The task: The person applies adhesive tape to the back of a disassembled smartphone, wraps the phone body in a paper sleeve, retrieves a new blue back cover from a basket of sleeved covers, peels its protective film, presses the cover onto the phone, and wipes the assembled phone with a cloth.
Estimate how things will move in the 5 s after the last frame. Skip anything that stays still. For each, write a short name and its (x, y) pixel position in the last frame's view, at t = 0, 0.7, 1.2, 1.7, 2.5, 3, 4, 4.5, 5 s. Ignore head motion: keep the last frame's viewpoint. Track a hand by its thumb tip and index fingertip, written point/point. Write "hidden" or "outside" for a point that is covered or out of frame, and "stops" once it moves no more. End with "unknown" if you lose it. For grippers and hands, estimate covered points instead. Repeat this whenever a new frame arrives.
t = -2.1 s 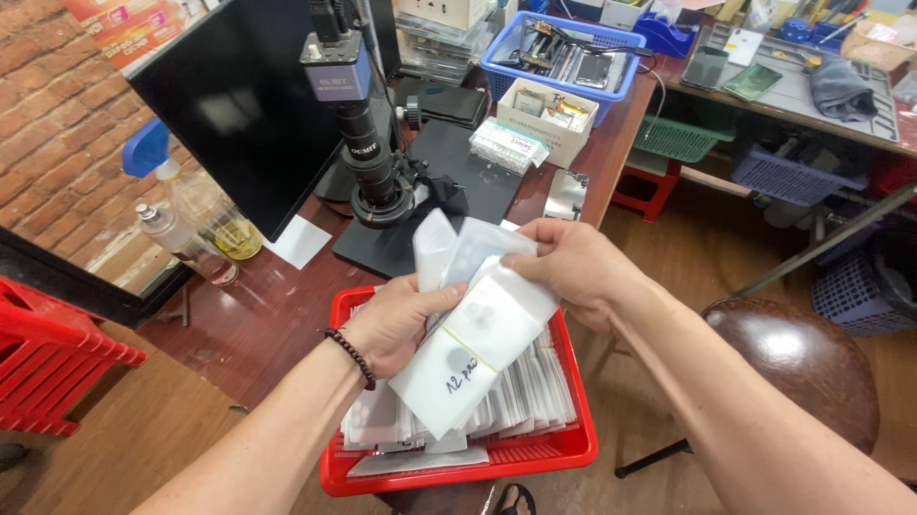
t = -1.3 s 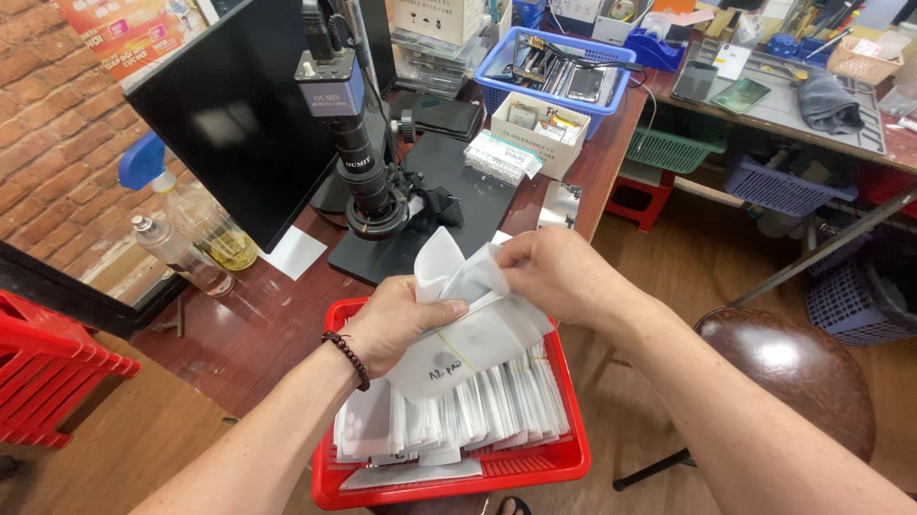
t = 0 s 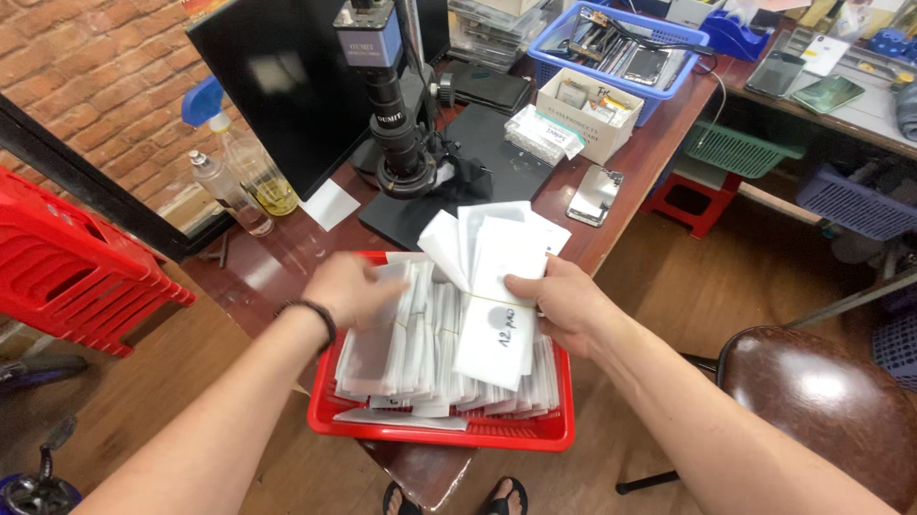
bundle of white sleeves labeled 12 pro: (500, 298) (512, 316) (499, 340) (494, 341) (507, 355) hidden hidden hidden hidden
rubber-banded bundle of plain translucent sleeves: (375, 338) (360, 291) (367, 290) (366, 294) (411, 358) hidden hidden hidden hidden
left hand: (420, 293)/(388, 291) (347, 294)/(369, 275) (365, 289)/(376, 277) (368, 289)/(375, 281) (871, 342)/(885, 376) outside outside outside outside
right hand: (503, 278)/(497, 266) (522, 278)/(516, 282) (500, 308)/(506, 305) (500, 317)/(509, 311) outside/(827, 337) unknown

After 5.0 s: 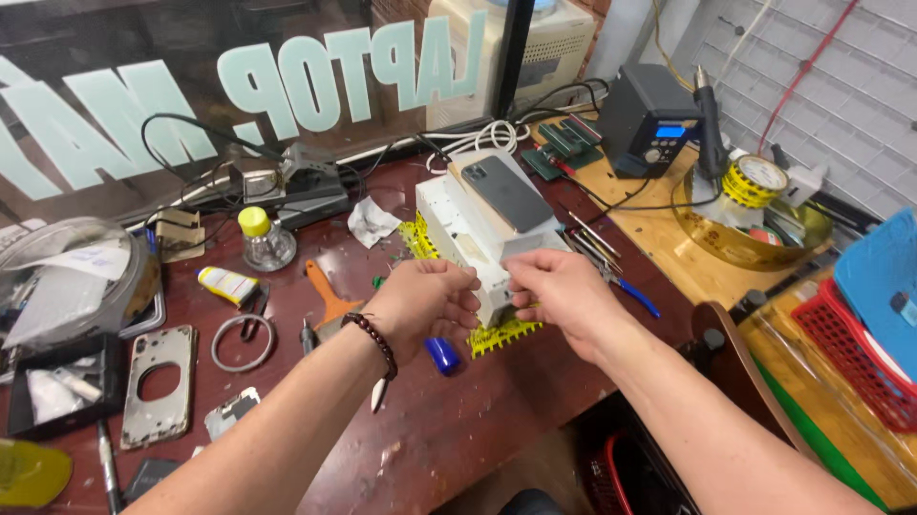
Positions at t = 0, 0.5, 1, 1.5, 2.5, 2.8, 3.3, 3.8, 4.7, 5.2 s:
smartphone body with copper charging coil: (506, 195) (506, 195) (482, 187) (480, 184) (478, 151) (472, 160) (443, 138) (443, 129) (471, 168) (453, 173)
dark gray-blue phone back cover: (506, 192) (506, 192) (482, 182) (482, 176) (485, 132) (480, 139) (456, 113) (462, 97) (489, 129) (498, 135)
left hand: (473, 274)/(474, 288) (458, 218)/(450, 211) (455, 238)/(451, 233) (456, 235)/(449, 232) (432, 175)/(436, 174) (424, 177)/(430, 174) (391, 168)/(393, 157) (364, 142)/(405, 134) (419, 157)/(454, 158) (406, 155)/(447, 147)
right hand: (512, 262)/(504, 270) (505, 185)/(505, 180) (471, 208)/(464, 184) (469, 203)/(464, 187) (464, 171)/(445, 155) (459, 166)/(442, 158) (462, 196)/(448, 121) (463, 183)/(449, 129) (443, 161)/(433, 137) (448, 159)/(443, 142)

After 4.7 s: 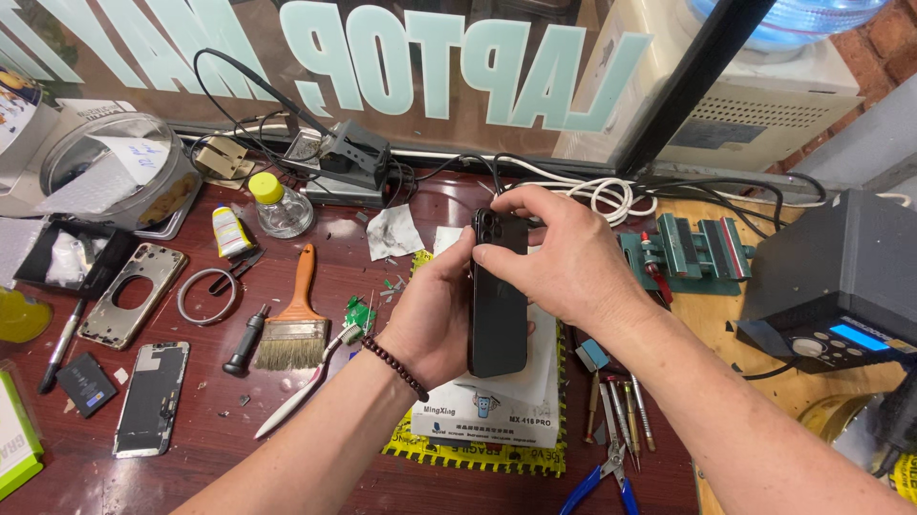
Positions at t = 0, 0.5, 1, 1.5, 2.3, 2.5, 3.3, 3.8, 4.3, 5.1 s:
smartphone body with copper charging coil: (496, 295) (480, 279) (487, 309) (502, 290) (490, 290) (485, 290) (475, 299) stops
dark gray-blue phone back cover: (500, 293) (513, 309) (590, 261) (593, 295) (532, 281) (490, 278) (480, 291) stops
left hand: (462, 227)/(514, 243) (454, 212)/(509, 227) (475, 247)/(483, 277) (523, 345)/(479, 236) (497, 341)/(506, 262) (493, 336)/(465, 268) (490, 342)/(457, 293) stops
right hand: (477, 254)/(494, 209) (494, 248)/(511, 215) (613, 179)/(614, 176) (606, 222)/(614, 220) (526, 227)/(540, 240) (523, 226)/(528, 230) (509, 253)/(516, 249) (508, 252)/(514, 248) (507, 255)/(513, 250) (497, 256)/(509, 252)

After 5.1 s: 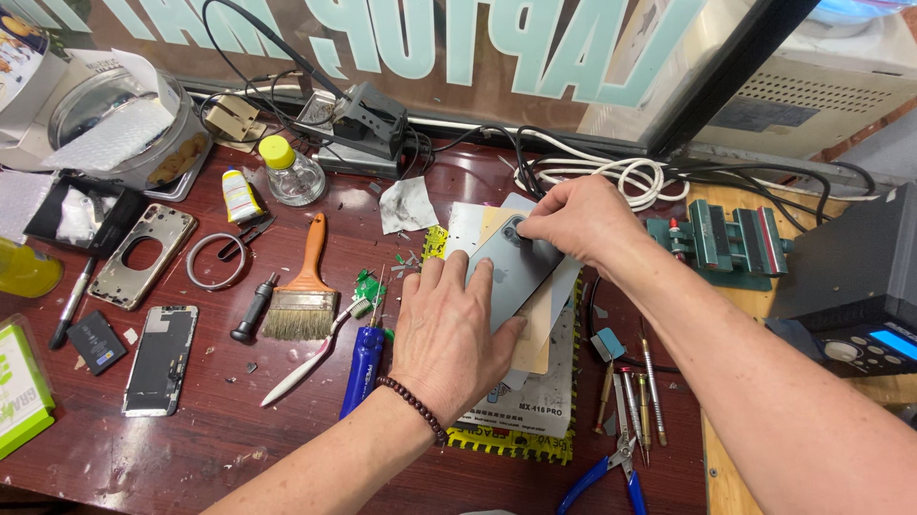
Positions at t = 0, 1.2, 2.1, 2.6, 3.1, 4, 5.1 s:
smartphone body with copper charging coil: (502, 279) (502, 279) (502, 279) (502, 279) (502, 279) (508, 271) (524, 256)
dark gray-blue phone back cover: (506, 273) (508, 278) (504, 279) (504, 280) (504, 278) (506, 271) (524, 255)
left hand: (517, 326)/(483, 268) (510, 329)/(483, 270) (508, 330)/(479, 285) (506, 328)/(478, 278) (512, 338)/(479, 271) (489, 214)/(500, 224) (504, 208)/(522, 213)
right hand: (523, 233)/(536, 229) (531, 234)/(534, 232) (521, 239)/(535, 236) (518, 239)/(534, 235) (518, 236)/(532, 236) (541, 189)/(524, 184) (531, 200)/(515, 144)

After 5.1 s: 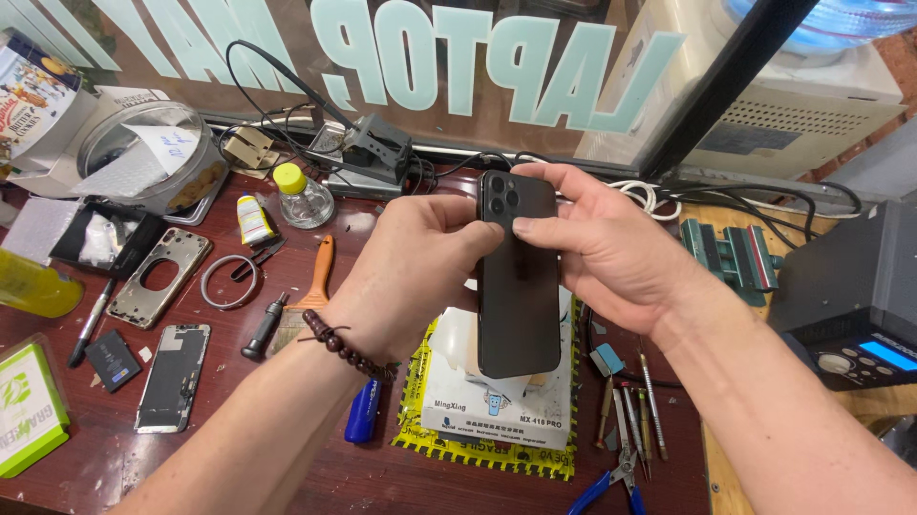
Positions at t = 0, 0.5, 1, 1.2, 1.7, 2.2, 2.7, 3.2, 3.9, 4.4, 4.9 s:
smartphone body with copper charging coil: (517, 275) (524, 283) (536, 295) (541, 292) (541, 299) (541, 305) (542, 304) (542, 306) (517, 254) (508, 263) (514, 280)
dark gray-blue phone back cover: (519, 275) (524, 284) (536, 295) (540, 292) (540, 299) (540, 304) (541, 304) (541, 306) (519, 252) (512, 259) (525, 276)
left hand: (499, 232)/(516, 236) (468, 203)/(493, 215) (469, 207)/(489, 224) (480, 221)/(496, 222) (480, 230)/(495, 240) (474, 238)/(494, 241) (483, 239)/(498, 241) (498, 233)/(505, 243) (478, 213)/(539, 218) (476, 222)/(541, 242) (486, 234)/(549, 248)
right hand: (524, 224)/(510, 174) (515, 208)/(494, 176) (517, 211)/(501, 189) (523, 205)/(504, 185) (521, 215)/(505, 193) (533, 212)/(509, 203) (538, 208)/(513, 206) (521, 232)/(513, 212) (516, 235)/(546, 181) (477, 297)/(517, 225) (482, 306)/(526, 235)

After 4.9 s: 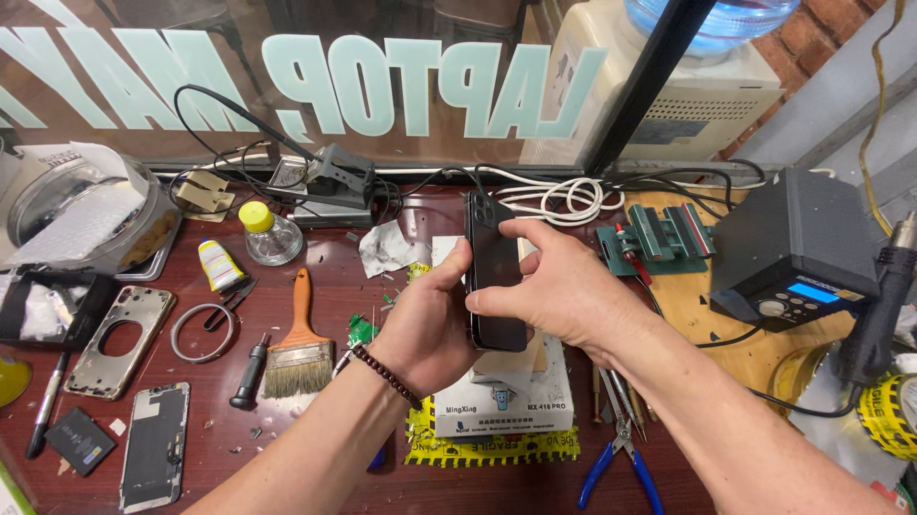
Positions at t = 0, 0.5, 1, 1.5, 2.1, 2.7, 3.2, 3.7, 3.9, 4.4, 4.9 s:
smartphone body with copper charging coil: (493, 275) (490, 269) (494, 282) (488, 294) (494, 304) (464, 310) (464, 310) (464, 310) (464, 310) (464, 310) hidden
dark gray-blue phone back cover: (499, 272) (501, 266) (549, 182) (616, 224) (697, 203) (460, 226) (260, 295) (120, 322) (152, 333) (283, 350) (175, 320)
left hand: (458, 239)/(515, 244) (456, 239)/(512, 243) (458, 255)/(508, 258) (461, 261)/(490, 269) (473, 248)/(472, 280) (390, 280)/(401, 283) (208, 321)/(234, 326) (48, 344)/(79, 341) (90, 343)/(125, 351) (154, 400)/(181, 404) (17, 466)/(50, 460)
right hand: (467, 303)/(492, 236) (465, 295)/(500, 219) (549, 201)/(544, 164) (669, 214)/(583, 201) (754, 203)/(679, 174) (508, 206)/(439, 208) (297, 278)/(233, 299) (164, 303)/(105, 319) (196, 325)/(148, 337) (306, 342)/(295, 334) (204, 319)/(201, 315)

